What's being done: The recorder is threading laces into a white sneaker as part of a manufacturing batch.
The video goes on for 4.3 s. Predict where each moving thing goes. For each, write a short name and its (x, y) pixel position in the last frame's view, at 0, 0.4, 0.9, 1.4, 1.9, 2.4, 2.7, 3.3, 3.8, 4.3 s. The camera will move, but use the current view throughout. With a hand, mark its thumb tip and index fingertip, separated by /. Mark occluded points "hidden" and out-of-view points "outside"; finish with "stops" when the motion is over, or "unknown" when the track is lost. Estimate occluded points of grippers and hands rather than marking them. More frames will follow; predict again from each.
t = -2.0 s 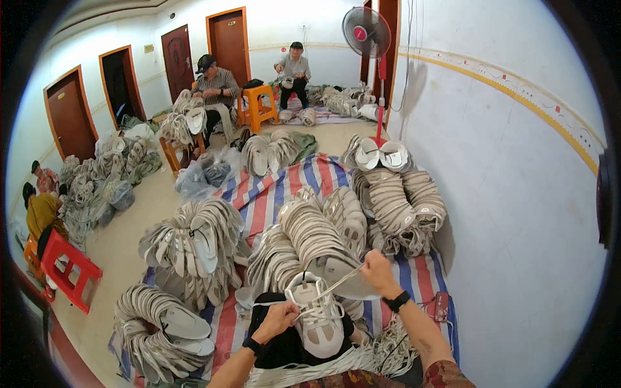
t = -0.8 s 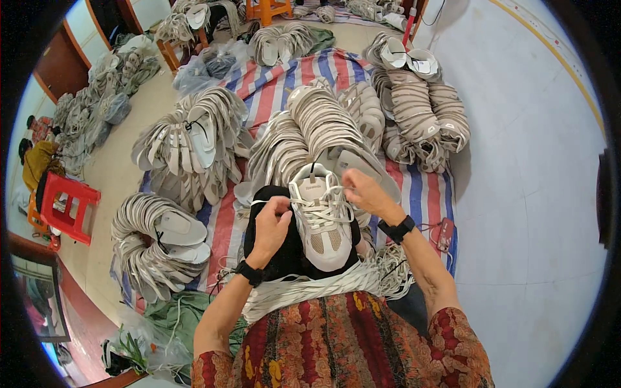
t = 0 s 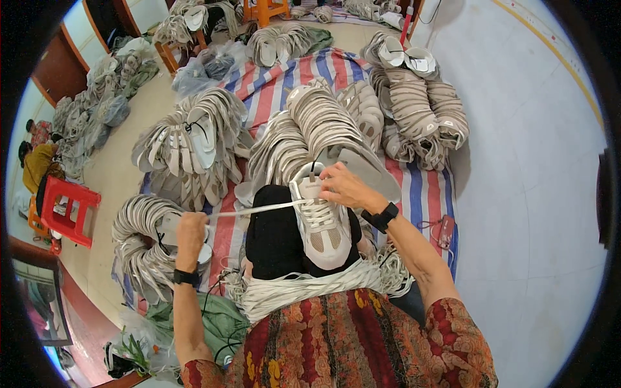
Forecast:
white shoelace: (309, 206) (317, 209) (319, 210) (316, 213) (314, 206) (318, 214) (316, 212) (317, 209) (318, 217) (315, 209)
left hand: (205, 221)/(204, 217) (292, 195)/(290, 182) (308, 196)/(307, 183) (308, 197)/(307, 184) (307, 195)/(307, 185) (304, 200)/(303, 188) (304, 196)/(305, 183) (297, 200)/(287, 204) (308, 214)/(301, 211) (293, 208)/(298, 209)
right hand: (323, 197)/(326, 194) (325, 198)/(325, 191) (323, 209)/(327, 203) (326, 207)/(330, 204) (322, 209)/(331, 207) (327, 208)/(331, 208) (324, 198)/(326, 192) (325, 205)/(324, 198) (321, 207)/(329, 199) (336, 196)/(335, 196)

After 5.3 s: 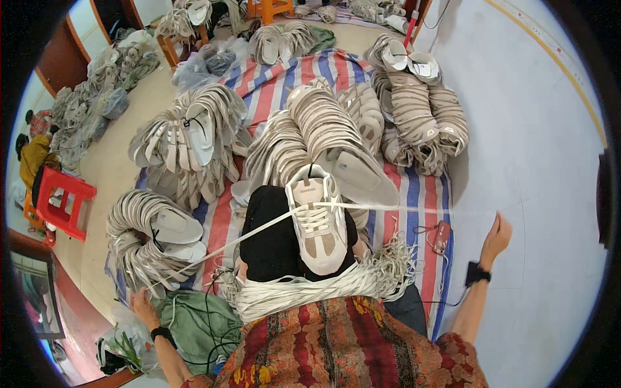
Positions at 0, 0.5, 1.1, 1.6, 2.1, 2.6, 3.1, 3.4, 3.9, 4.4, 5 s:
left hand: (145, 290)/(143, 290) (173, 225)/(174, 222) (308, 184)/(313, 186) (319, 193)/(323, 197) (325, 195)/(325, 202) (280, 177)/(283, 173) (290, 213)/(290, 217) (291, 215)/(293, 220) (289, 213)/(289, 216) (292, 210)/(290, 208) (297, 208)/(296, 208)
right hand: (498, 218)/(500, 213) (363, 209)/(358, 200) (336, 205)/(336, 207) (332, 202)/(336, 205) (333, 204)/(333, 208) (328, 196)/(332, 200) (306, 204)/(305, 201) (306, 209)/(299, 202) (308, 209)/(298, 205) (304, 209)/(306, 206) (401, 132)/(407, 135)

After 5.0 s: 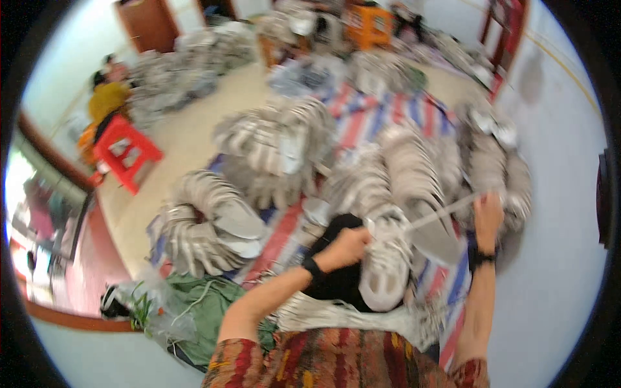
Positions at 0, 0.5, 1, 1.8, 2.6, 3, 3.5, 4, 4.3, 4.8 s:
white shoelace: (390, 242) (378, 250) (379, 251) (385, 251) (387, 253) (381, 241) (381, 247) stops
left hand: (370, 242)/(368, 242) (360, 249)/(359, 246) (364, 242)/(359, 239) (351, 243)/(347, 236) (395, 240)/(399, 238) (320, 200)/(318, 200) (339, 223)/(343, 211) (362, 225)/(361, 216) (318, 218)/(316, 209) (357, 233)/(351, 234)
right hand: (478, 198)/(482, 201) (390, 241)/(391, 235) (395, 235)/(394, 227) (405, 225)/(407, 224) (403, 246)/(404, 230) (401, 244)/(403, 230) (406, 232)/(407, 218) (400, 260)/(403, 253) (400, 245)/(401, 231) (411, 235)/(412, 234)

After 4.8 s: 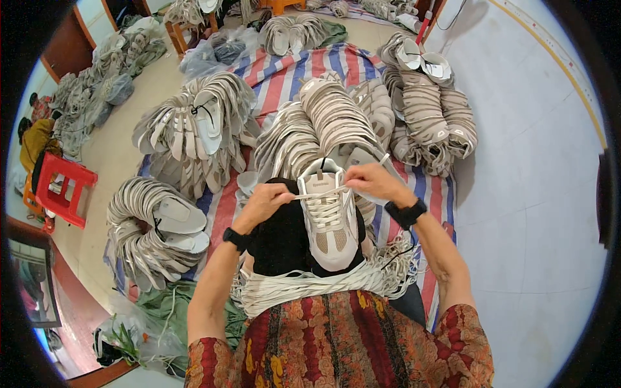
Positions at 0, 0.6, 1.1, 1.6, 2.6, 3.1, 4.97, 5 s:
left hand: (291, 196)/(286, 198) (174, 251)/(172, 247) (194, 201)/(196, 198) (316, 174)/(321, 174) (302, 200)/(303, 203) (304, 197)/(302, 199) (320, 176)/(319, 175) (326, 178)/(325, 176)
right hand: (349, 184)/(350, 183) (480, 166)/(482, 165) (428, 205)/(426, 195) (351, 196)/(350, 198) (318, 194)/(318, 191) (321, 201)/(316, 196) (347, 187)/(346, 177) (348, 188)/(346, 177)

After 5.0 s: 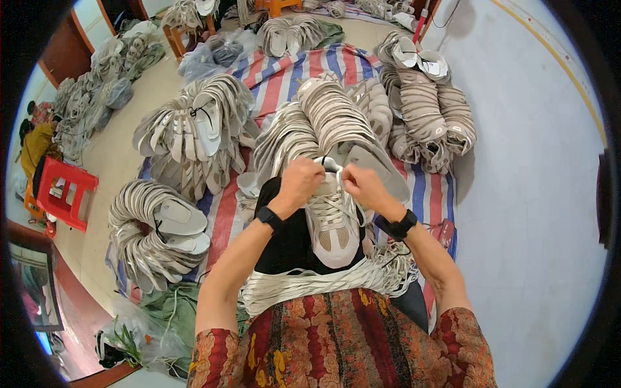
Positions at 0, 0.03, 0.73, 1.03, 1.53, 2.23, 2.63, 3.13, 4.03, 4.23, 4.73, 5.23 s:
white shoelace: (329, 206) (329, 206) (327, 204) (317, 199) (327, 197) (325, 198) (326, 199) (325, 200) (324, 201) (322, 209) (323, 210) (331, 194)
left hand: (319, 175)/(318, 173) (324, 176)/(324, 175) (306, 178)/(300, 179) (188, 195)/(185, 199) (297, 188)/(296, 174) (233, 221)/(236, 221) (213, 235)/(212, 234) (264, 162)/(266, 155) (290, 178)/(291, 177) (300, 193)/(303, 196) (299, 188)/(297, 189) (305, 194)/(301, 193)
right hand: (346, 185)/(344, 175) (346, 186)/(344, 175) (345, 191)/(345, 179) (339, 183)/(340, 180) (375, 178)/(376, 175) (434, 169)/(433, 162) (439, 197)/(439, 189) (354, 185)/(350, 187) (331, 168)/(333, 164) (315, 188)/(314, 185) (313, 192)/(310, 188) (380, 147)/(387, 146)

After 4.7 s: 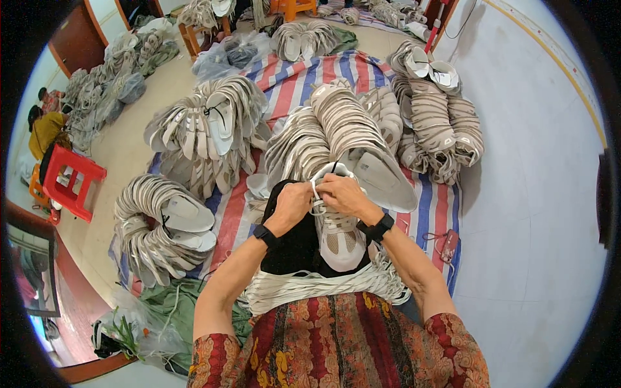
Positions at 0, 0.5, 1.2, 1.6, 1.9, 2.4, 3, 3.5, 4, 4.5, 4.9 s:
white and beige sneaker upper: (338, 219) (339, 218) (339, 220) (336, 218) (338, 218) (339, 219) (338, 219) (339, 219) (337, 220) (345, 212) (366, 203)
white shoelace: (332, 213) (340, 199) (337, 208) (331, 198) (334, 202) (335, 204) (334, 205) (335, 207) (335, 215) (357, 202) (375, 192)
left hand: (310, 191)/(307, 192) (315, 197)/(311, 196) (343, 187)/(342, 186) (264, 173)/(263, 173) (303, 214)/(311, 197) (311, 213)/(316, 206) (313, 216)/(314, 212) (304, 211)/(310, 184) (312, 149)/(310, 134) (353, 152)/(339, 143) (346, 155)/(341, 146)
right hand: (323, 195)/(320, 192) (390, 155)/(397, 154) (351, 192)/(343, 177) (346, 184)/(342, 182) (355, 199)/(345, 187) (346, 217)/(351, 208) (348, 214)/(353, 212) (350, 191)/(349, 185) (315, 190)/(325, 193) (350, 186)/(356, 195) (388, 183)/(382, 183)

